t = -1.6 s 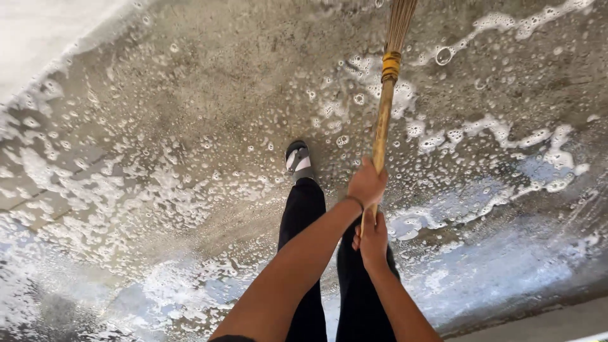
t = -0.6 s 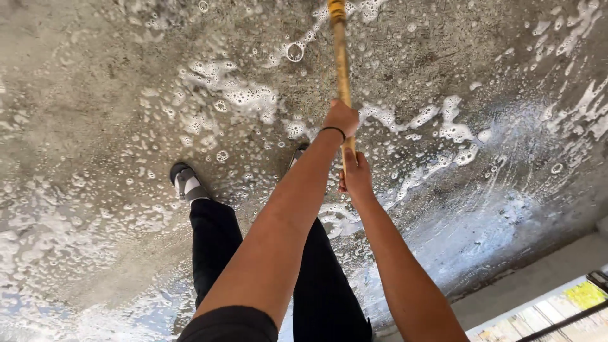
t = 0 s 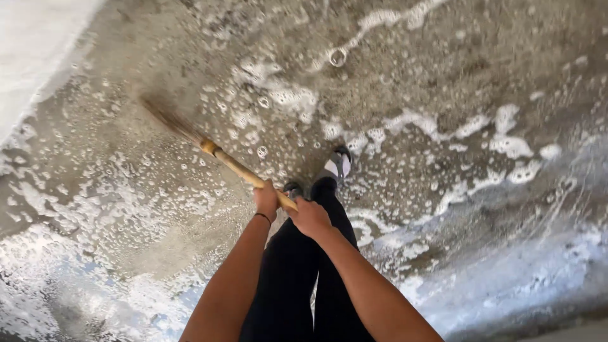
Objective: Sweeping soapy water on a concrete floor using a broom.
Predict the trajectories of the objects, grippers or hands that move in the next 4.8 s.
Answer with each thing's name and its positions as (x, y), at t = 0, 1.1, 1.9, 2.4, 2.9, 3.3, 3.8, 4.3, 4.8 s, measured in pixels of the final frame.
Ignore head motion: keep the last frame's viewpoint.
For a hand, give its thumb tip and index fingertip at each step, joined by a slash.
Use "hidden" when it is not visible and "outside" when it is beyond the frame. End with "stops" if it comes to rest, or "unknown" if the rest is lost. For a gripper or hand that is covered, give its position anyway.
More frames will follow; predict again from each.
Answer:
stick broom with wooden handle: (217, 152) (245, 158) outside outside outside outside outside outside outside
left hand: (279, 177)/(274, 184) (306, 209)/(301, 214) outside outside outside outside outside outside outside/(584, 11)
right hand: (285, 205)/(296, 210) (318, 256)/(327, 256) outside outside outside outside outside outside outside

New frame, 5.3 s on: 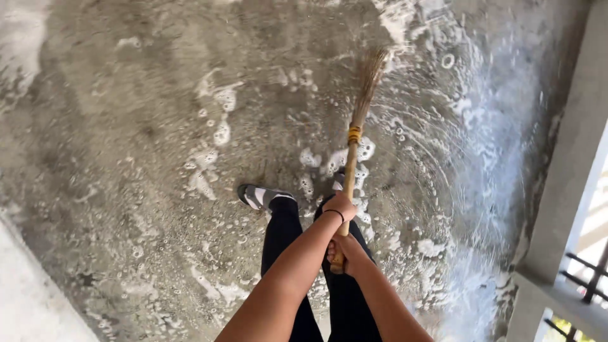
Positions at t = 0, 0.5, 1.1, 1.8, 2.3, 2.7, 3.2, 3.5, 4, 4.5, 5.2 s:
stick broom with wooden handle: (353, 146) (377, 139) (452, 177) (469, 167) (335, 180) (379, 118) (227, 203) (341, 143) (300, 182) (431, 186) (482, 205)
left hand: (355, 207)/(341, 199) (349, 237)/(347, 245) (440, 232)/(432, 242) (453, 224)/(441, 228) (395, 241)/(388, 250) (374, 195)/(364, 203) (310, 255)/(305, 259) (341, 231)/(332, 239) (346, 265)/(344, 277) (414, 245)/(395, 245) (464, 246)/(448, 239)
right hand: (329, 235)/(329, 235) (355, 180)/(343, 181) (416, 205)/(422, 203) (429, 196)/(435, 192) (338, 232)/(338, 215) (355, 164)/(364, 154) (266, 251)/(260, 233) (324, 201)/(335, 190) (315, 244)/(313, 229) (391, 218)/(398, 215) (441, 216)/(442, 219)

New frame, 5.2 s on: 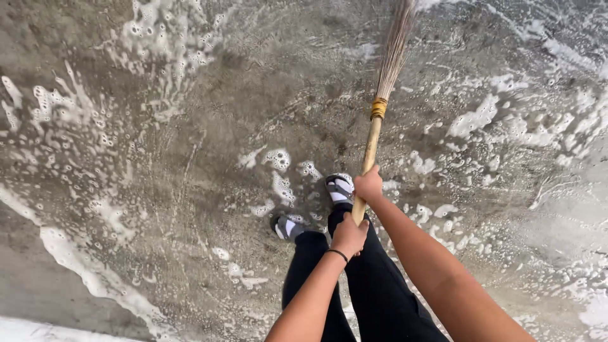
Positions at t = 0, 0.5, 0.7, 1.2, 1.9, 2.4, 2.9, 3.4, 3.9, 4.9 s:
stick broom with wooden handle: (376, 121) (205, 129) (177, 118) (39, 106) (141, 12) (63, 42) (45, 49) (119, 49) (101, 79) (73, 76)
left hand: (363, 222)/(352, 223) (284, 208)/(281, 216) (251, 202)/(244, 216) (107, 179)/(107, 183) (144, 113)/(155, 124) (102, 130)/(104, 132) (86, 169)/(86, 175) (109, 173)/(121, 181) (99, 202)/(102, 206) (100, 183)/(95, 194)
right hand: (353, 181)/(367, 172) (244, 182)/(248, 169) (214, 179)/(220, 163) (108, 164)/(115, 146) (172, 94)/(177, 90) (96, 107)/(115, 93) (74, 120)/(79, 119) (138, 118)/(148, 115) (122, 143)/(133, 139) (102, 136)/(116, 125)

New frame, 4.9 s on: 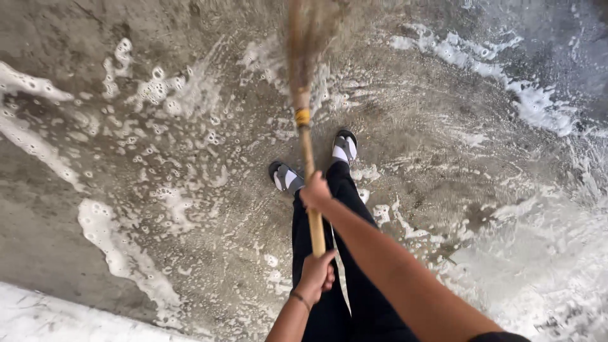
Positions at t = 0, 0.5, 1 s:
stick broom with wooden handle: (304, 128) (392, 113) (366, 120)
left hand: (337, 251)/(330, 259) (368, 228)/(361, 239) (362, 261)/(353, 260)
right hand: (310, 189)/(319, 178) (365, 168)/(370, 166) (346, 178)/(357, 178)

